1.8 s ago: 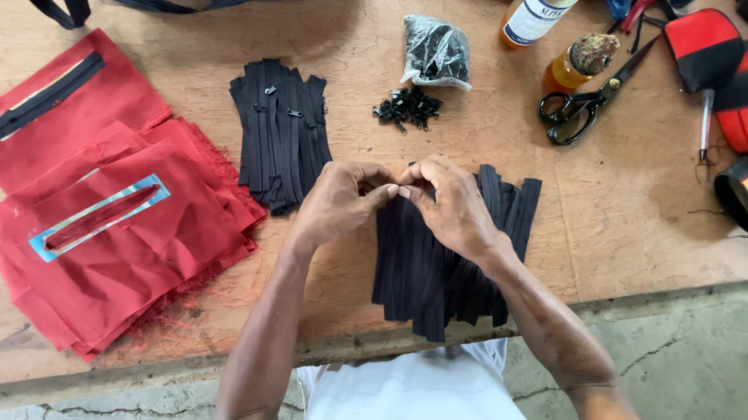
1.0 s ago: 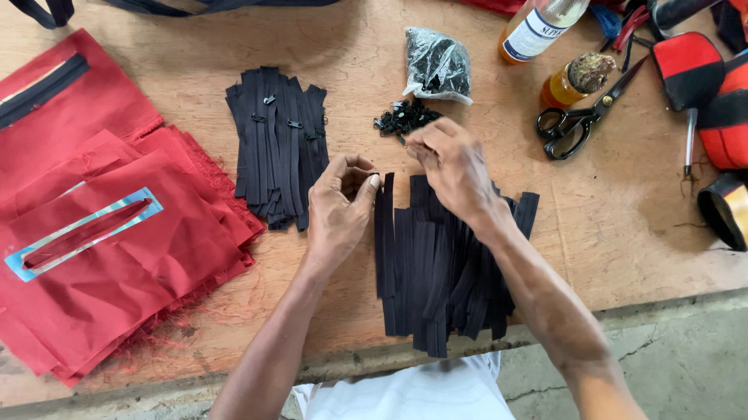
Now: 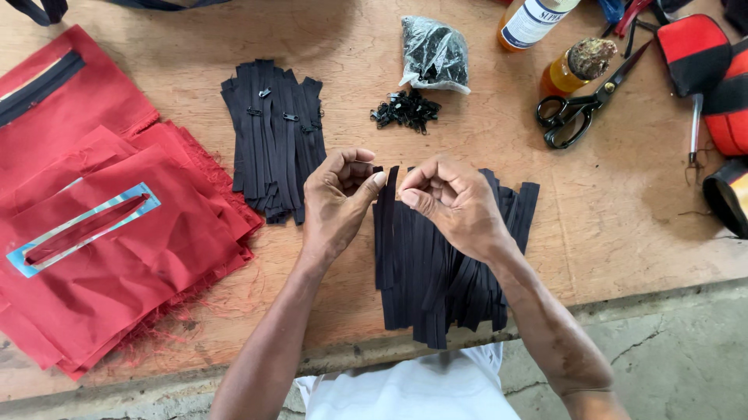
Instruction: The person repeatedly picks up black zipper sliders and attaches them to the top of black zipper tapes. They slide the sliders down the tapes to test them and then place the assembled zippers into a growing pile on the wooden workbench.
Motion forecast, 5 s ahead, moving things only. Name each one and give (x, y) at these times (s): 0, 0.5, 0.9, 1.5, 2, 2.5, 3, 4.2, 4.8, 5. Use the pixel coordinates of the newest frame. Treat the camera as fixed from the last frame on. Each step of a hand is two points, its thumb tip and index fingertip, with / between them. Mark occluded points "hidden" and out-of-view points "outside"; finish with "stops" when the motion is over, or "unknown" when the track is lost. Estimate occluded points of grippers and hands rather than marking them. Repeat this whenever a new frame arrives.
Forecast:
black zipper tape: (385, 229) (386, 231) (388, 235) (384, 235) (387, 226) (386, 227) (387, 228) (395, 230) (399, 230) (401, 229)
black zipper slider: (403, 192) (396, 184) (397, 178) (394, 176) (390, 173) (394, 180) stops
left hand: (384, 173)/(373, 156) (387, 177)/(376, 158) (394, 185)/(381, 159) (392, 184)/(374, 163) (385, 179)/(385, 162) (388, 182)/(391, 168) (389, 186)/(392, 169) (391, 186)/(394, 169) (393, 185)/(396, 176) (392, 187)/(393, 170)
right hand: (407, 198)/(408, 190) (397, 190)/(399, 185) (405, 173)/(400, 161) (403, 177)/(399, 163) (402, 179)/(396, 171) (407, 184)/(401, 184) stops

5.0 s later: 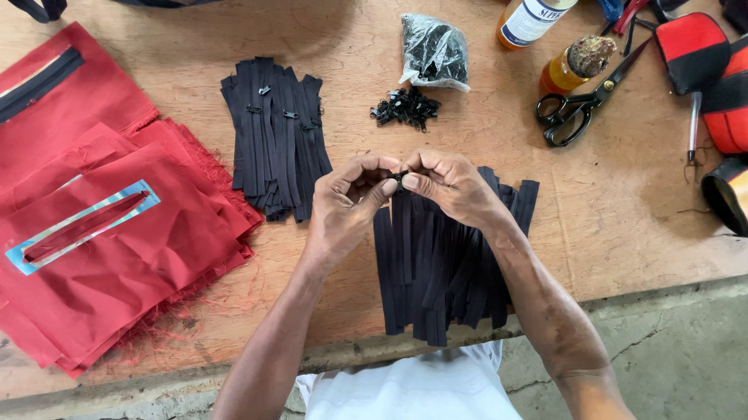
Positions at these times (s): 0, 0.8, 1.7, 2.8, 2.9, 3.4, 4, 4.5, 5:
black zipper tape: (402, 228) (396, 227) (391, 221) (298, 159) (298, 159) (298, 159) hidden hidden hidden
black zipper slider: (399, 180) (382, 189) (387, 188) hidden hidden hidden hidden hidden hidden
black zipper tape: hidden hidden (395, 296) (392, 258) (390, 249) (402, 250) (403, 228) stops
black zipper slider: hidden hidden hidden hidden hidden hidden (398, 116) (411, 142) (398, 169)
left hand: (394, 186)/(394, 169) (376, 168)/(376, 173) (379, 173)/(378, 164) (343, 118)/(343, 118) (393, 181)/(395, 180) (409, 189)/(405, 195) (384, 171)/(388, 162) (387, 168)/(384, 153) (392, 175)/(375, 142)
right hand: (406, 181)/(400, 182) (382, 187)/(383, 178) (388, 181)/(394, 184) (397, 209)/(395, 201) (403, 204)/(412, 193) (416, 194)/(424, 189) (395, 122)/(399, 102) (409, 146)/(412, 139) (404, 167)/(401, 159)

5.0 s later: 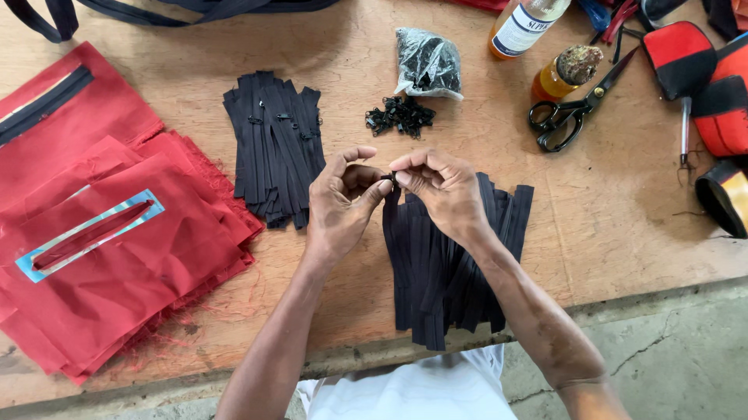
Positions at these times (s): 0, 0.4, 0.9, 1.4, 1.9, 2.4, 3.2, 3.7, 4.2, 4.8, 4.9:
black zipper slider: (394, 177) (390, 176) (388, 175) (390, 181) (394, 182) (393, 181) (392, 182) (384, 189) stops
left hand: (389, 184)/(372, 152) (389, 184)/(371, 156) (382, 181)/(382, 165) (384, 186)/(386, 171) (389, 189)/(392, 172) (389, 189)/(392, 172) (388, 187)/(384, 166) (377, 174)/(380, 179) (362, 160)/(372, 166) (371, 173)/(378, 176) (379, 177)/(381, 177)
right hand: (400, 176)/(397, 168) (398, 177)/(396, 167) (398, 181)/(394, 175) (404, 191)/(400, 187) (404, 188)/(399, 183) (403, 185)/(399, 181) (398, 185)/(396, 179) (380, 203)/(393, 185) (383, 193)/(382, 190) (389, 185)/(393, 184) (384, 189)/(388, 190)

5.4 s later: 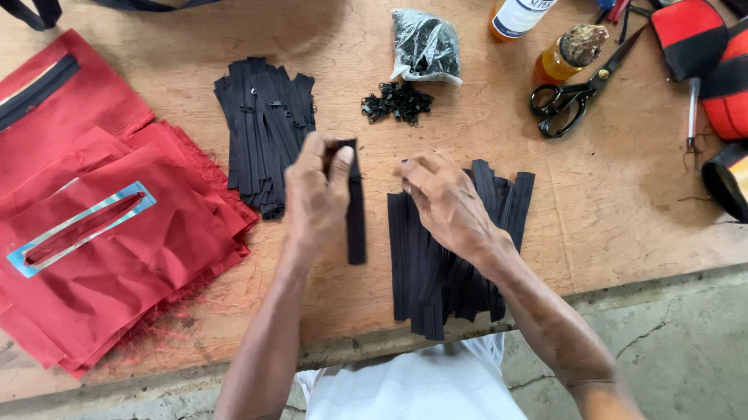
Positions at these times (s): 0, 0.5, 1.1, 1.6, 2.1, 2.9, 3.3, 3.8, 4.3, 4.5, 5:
black zipper tape: (354, 202) (312, 159) (312, 159) (312, 159) hidden hidden hidden hidden hidden hidden hidden
black zipper tape: (399, 259) (400, 259) (396, 246) (396, 247) (381, 236) (381, 233) (381, 228) (381, 226) (379, 227) (379, 227) (384, 218)
black zipper slider: hidden hidden hidden hidden hidden (401, 149) (398, 140) (390, 168) (392, 167) (389, 167) (384, 164)
left hand: (347, 149)/(346, 153) (301, 98)/(293, 79) (397, 186)/(395, 187) (394, 179)/(395, 191) (377, 170)/(378, 174) (383, 183)/(381, 169) (379, 176)/(373, 156) (384, 173)/(370, 149) (388, 174)/(366, 153) (388, 174)/(369, 153) (379, 169)/(380, 154)
right hand: (404, 184)/(396, 174) (401, 214)/(402, 197) (402, 190)/(412, 172) (398, 189)/(407, 178) (429, 121)/(413, 94) (398, 154)/(404, 146) (402, 142)/(402, 138) (397, 166)/(391, 163) (395, 162)/(394, 149) (395, 162)/(404, 141) (398, 169)/(392, 167)

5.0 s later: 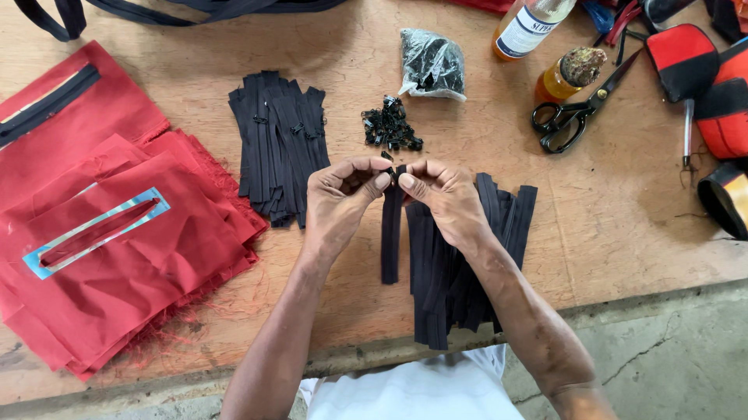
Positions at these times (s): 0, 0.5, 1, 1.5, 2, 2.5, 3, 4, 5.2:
left hand: (386, 178)/(386, 164) (390, 183)/(394, 167) (390, 184)/(394, 167) (391, 184)/(394, 167) (391, 184)/(394, 165) (392, 187)/(393, 163) (392, 187)/(394, 172) (381, 170)/(390, 171) (344, 150)/(386, 166)

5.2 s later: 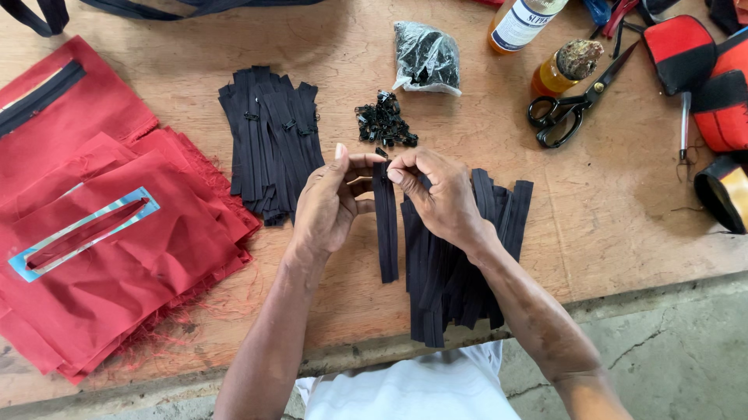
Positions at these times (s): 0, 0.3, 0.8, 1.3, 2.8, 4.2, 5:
left hand: (337, 147)/(380, 162) (382, 181)/(382, 156) (390, 190)/(390, 163) stops
right hand: (388, 174)/(393, 170) (389, 177)/(395, 171) (395, 171)/(403, 166) (401, 183)/(394, 171) stops

